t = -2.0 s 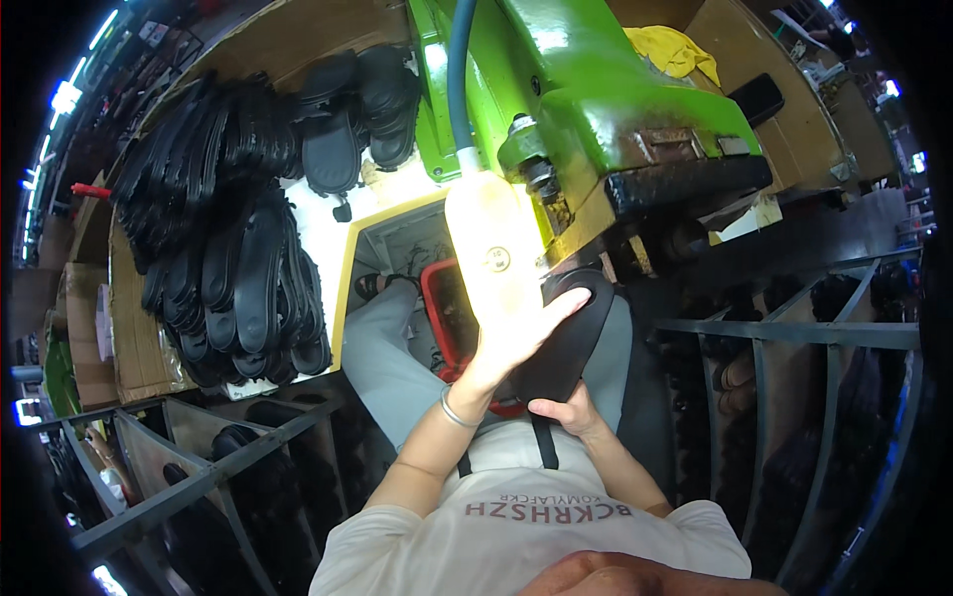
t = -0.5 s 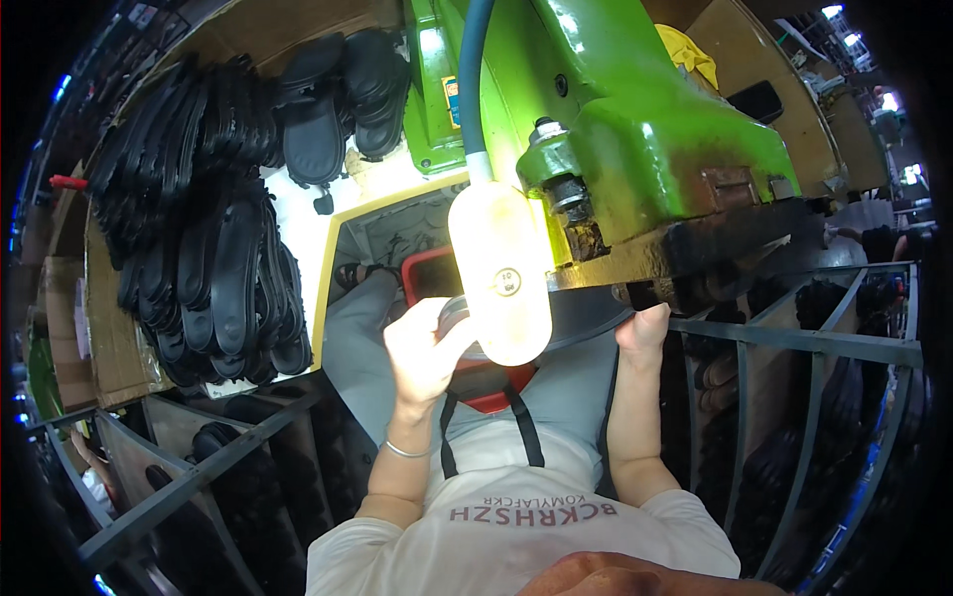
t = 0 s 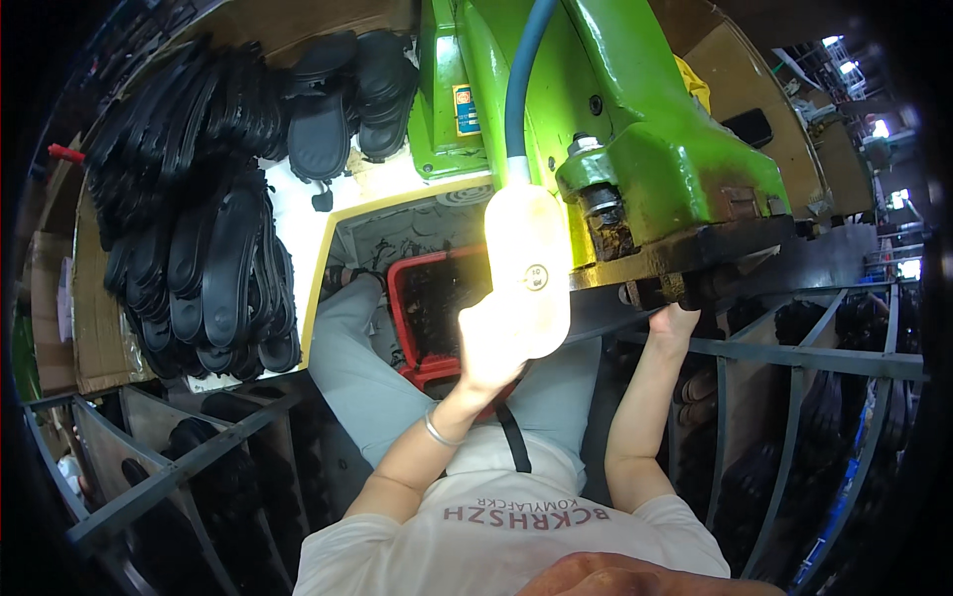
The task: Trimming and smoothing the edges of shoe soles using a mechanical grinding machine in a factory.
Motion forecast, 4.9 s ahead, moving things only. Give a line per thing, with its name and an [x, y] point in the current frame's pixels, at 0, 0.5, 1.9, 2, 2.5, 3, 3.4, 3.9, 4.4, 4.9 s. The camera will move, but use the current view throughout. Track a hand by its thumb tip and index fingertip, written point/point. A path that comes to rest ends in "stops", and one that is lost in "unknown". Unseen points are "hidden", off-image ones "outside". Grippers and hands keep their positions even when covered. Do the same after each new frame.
black rubber shoe sole: [588, 313] [521, 330] [490, 346] [480, 356] [545, 349] [582, 349] [550, 352] [574, 360] [566, 327] [499, 355]
left hand: [547, 318]/[540, 300] [471, 338]/[459, 312] [426, 344]/[418, 326] [416, 364]/[405, 350] [541, 306]/[536, 286] [523, 325]/[517, 312] [541, 321]/[534, 303] [526, 317]/[523, 305] [514, 333]/[500, 300] [426, 374]/[406, 368]
right hand: [675, 262]/[676, 236] [623, 286]/[636, 253] [579, 300]/[590, 267] [557, 303]/[567, 276] [546, 342]/[576, 301] [620, 395]/[614, 373] [532, 410]/[521, 384] [581, 425]/[572, 396] [647, 296]/[641, 280] [551, 314]/[549, 281]

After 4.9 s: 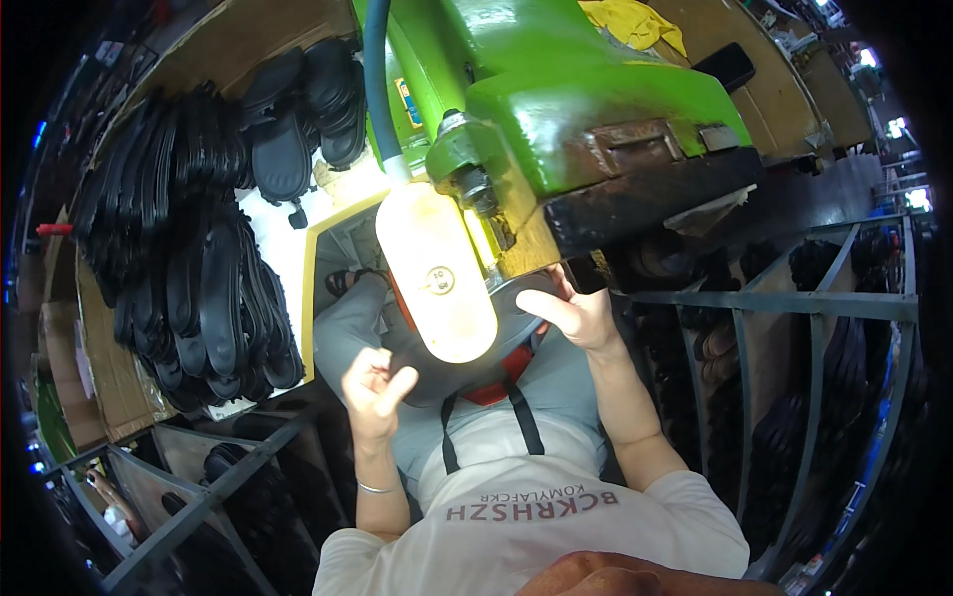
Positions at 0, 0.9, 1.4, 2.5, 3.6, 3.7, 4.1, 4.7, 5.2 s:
black rubber shoe sole: [479, 346] [662, 138] [662, 101] hidden hidden hidden hidden hidden hidden
black rubber shoe sole: [280, 152] [279, 141] [308, 325] [569, 322] [530, 292] [545, 281] [516, 300] [523, 337] [563, 337]
left hand: [417, 372]/[396, 369] [304, 177]/[266, 157] [328, 322]/[302, 296] [519, 303]/[512, 296] [469, 332]/[454, 311] [506, 313]/[484, 289] [435, 319]/[423, 296] [521, 307]/[509, 294] [530, 308]/[517, 311]
right hand: [526, 296]/[520, 262] [682, 224]/[674, 223] [568, 187]/[554, 174] [619, 359]/[615, 324] [607, 250]/[613, 214] [631, 226]/[644, 195] [586, 253]/[596, 218] [531, 290]/[553, 245] [595, 382]/[591, 361]

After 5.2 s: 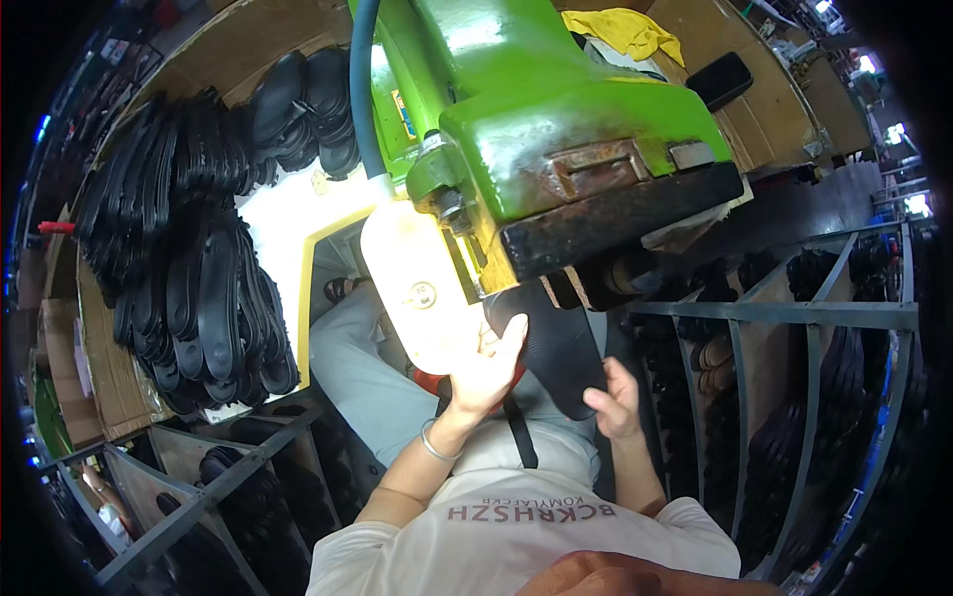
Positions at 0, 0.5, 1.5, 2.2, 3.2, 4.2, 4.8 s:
black rubber shoe sole: [554, 350] [535, 363] [540, 324] [482, 358] [533, 315] [564, 298] [668, 152]
left hand: [522, 321]/[509, 324] [508, 307]/[497, 297] [476, 334]/[458, 310] [471, 385]/[461, 367] [468, 321]/[453, 292] [521, 362]/[512, 331] [447, 320]/[442, 310]
right hand: [587, 394]/[583, 373] [536, 409]/[532, 376] [618, 294]/[616, 271] [502, 298]/[516, 276] [610, 259]/[613, 245] [560, 334]/[576, 306] [674, 166]/[690, 165]

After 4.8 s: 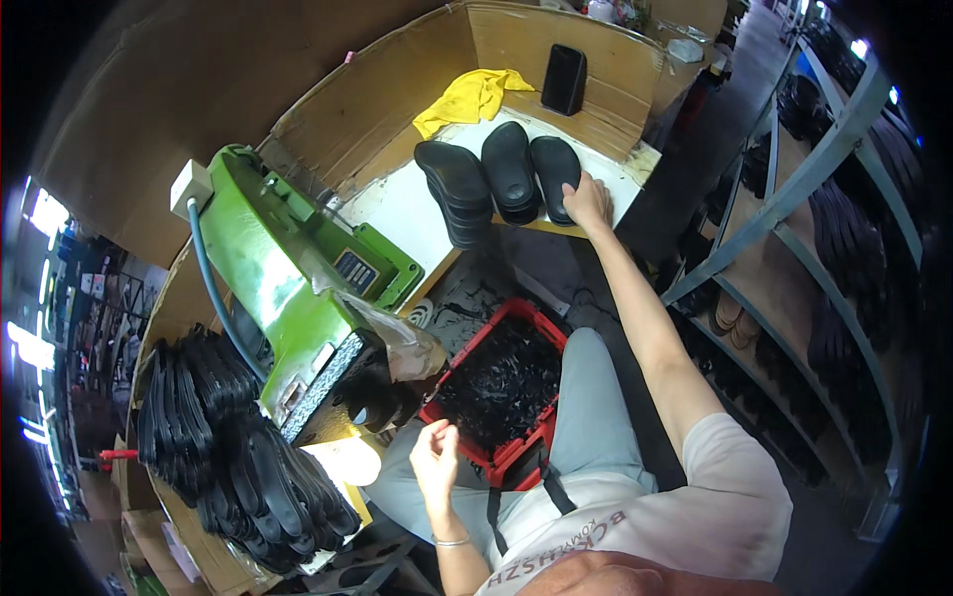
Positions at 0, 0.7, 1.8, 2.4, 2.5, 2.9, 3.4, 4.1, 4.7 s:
black rubber shoe sole: hidden [220, 363] [325, 402] [486, 436] [487, 439] [511, 414] [446, 428] [451, 439] [422, 458]
left hand: [452, 431]/[446, 424] [281, 363]/[258, 364] [381, 398]/[372, 387] [479, 399]/[476, 410] [480, 394]/[477, 412] [474, 412]/[458, 402] [429, 452]/[415, 436] [481, 419]/[469, 406] [446, 452]/[434, 445]
right hand: [568, 186]/[583, 172] [516, 173]/[524, 149] [475, 407]/[465, 383] [524, 481]/[510, 451] [531, 485]/[514, 455] [592, 404]/[585, 365] [525, 353]/[520, 327] [492, 388]/[488, 356] [455, 404]/[451, 379]

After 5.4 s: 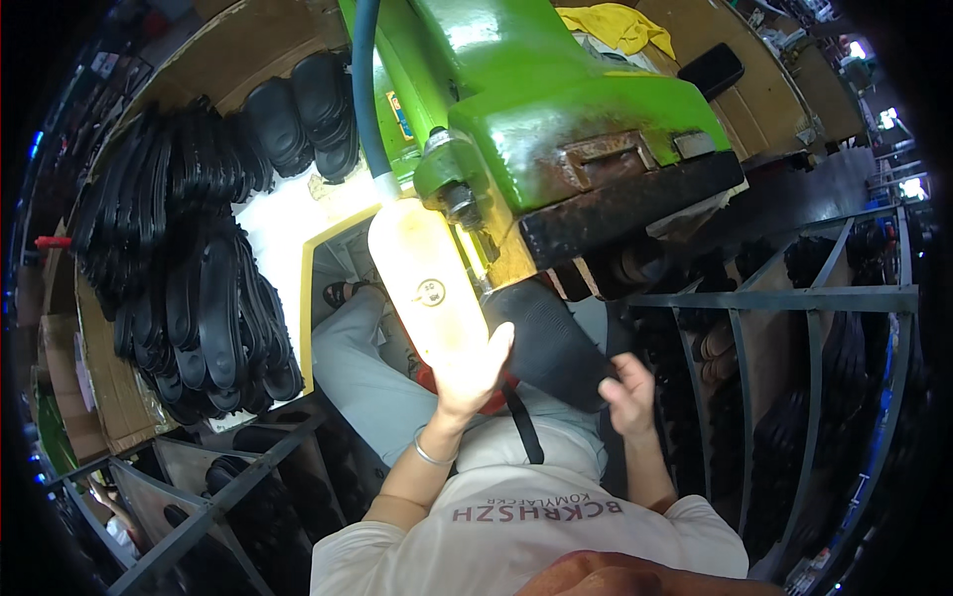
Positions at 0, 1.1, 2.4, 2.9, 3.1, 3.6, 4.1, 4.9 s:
black rubber shoe sole: [548, 346] [538, 313] [536, 312] [507, 326] [519, 318] [522, 320] [531, 316] [467, 334]
left hand: [493, 329]/[488, 310] [468, 320]/[455, 299] [461, 330]/[452, 313] [449, 328]/[437, 315] [470, 329]/[461, 310] [465, 323]/[463, 305] [473, 316]/[471, 306] [425, 329]/[412, 319]
right hand: [604, 385]/[600, 362] [622, 245]/[613, 219] [616, 241]/[615, 219] [599, 247]/[598, 221] [617, 240]/[618, 213] [620, 231]/[620, 204] [611, 233]/[628, 201] [552, 280]/[561, 245]

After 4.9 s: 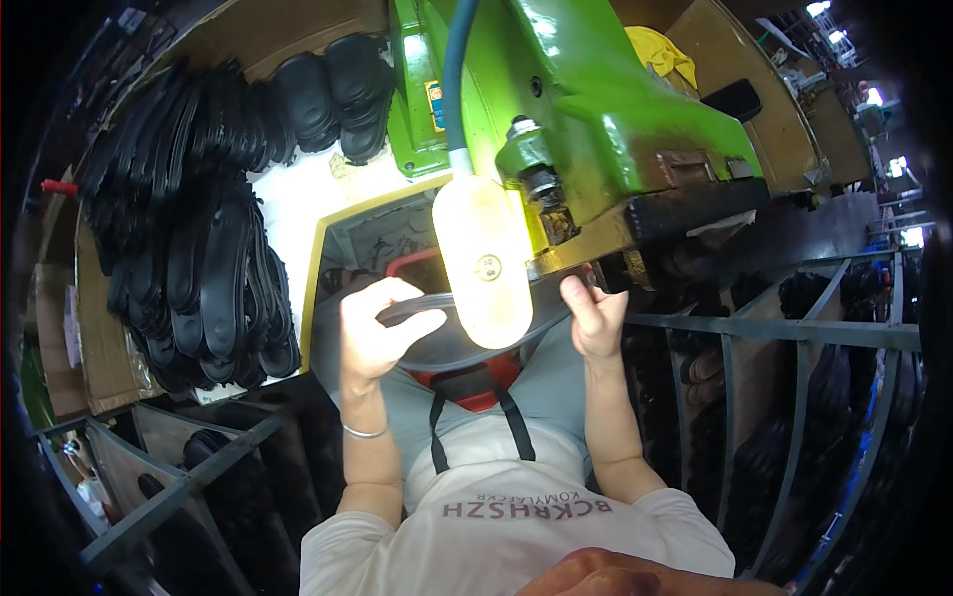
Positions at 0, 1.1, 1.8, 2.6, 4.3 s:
black rubber shoe sole: [479, 325] [502, 319] [524, 332] [521, 333] hidden
left hand: [437, 316]/[425, 305] [474, 314]/[461, 298] [515, 317]/[506, 305] [523, 310]/[515, 287] unknown
right hand: [566, 281]/[577, 249] [552, 292]/[554, 281] [552, 290]/[588, 273] [554, 291]/[579, 271] [627, 130]/[647, 128]

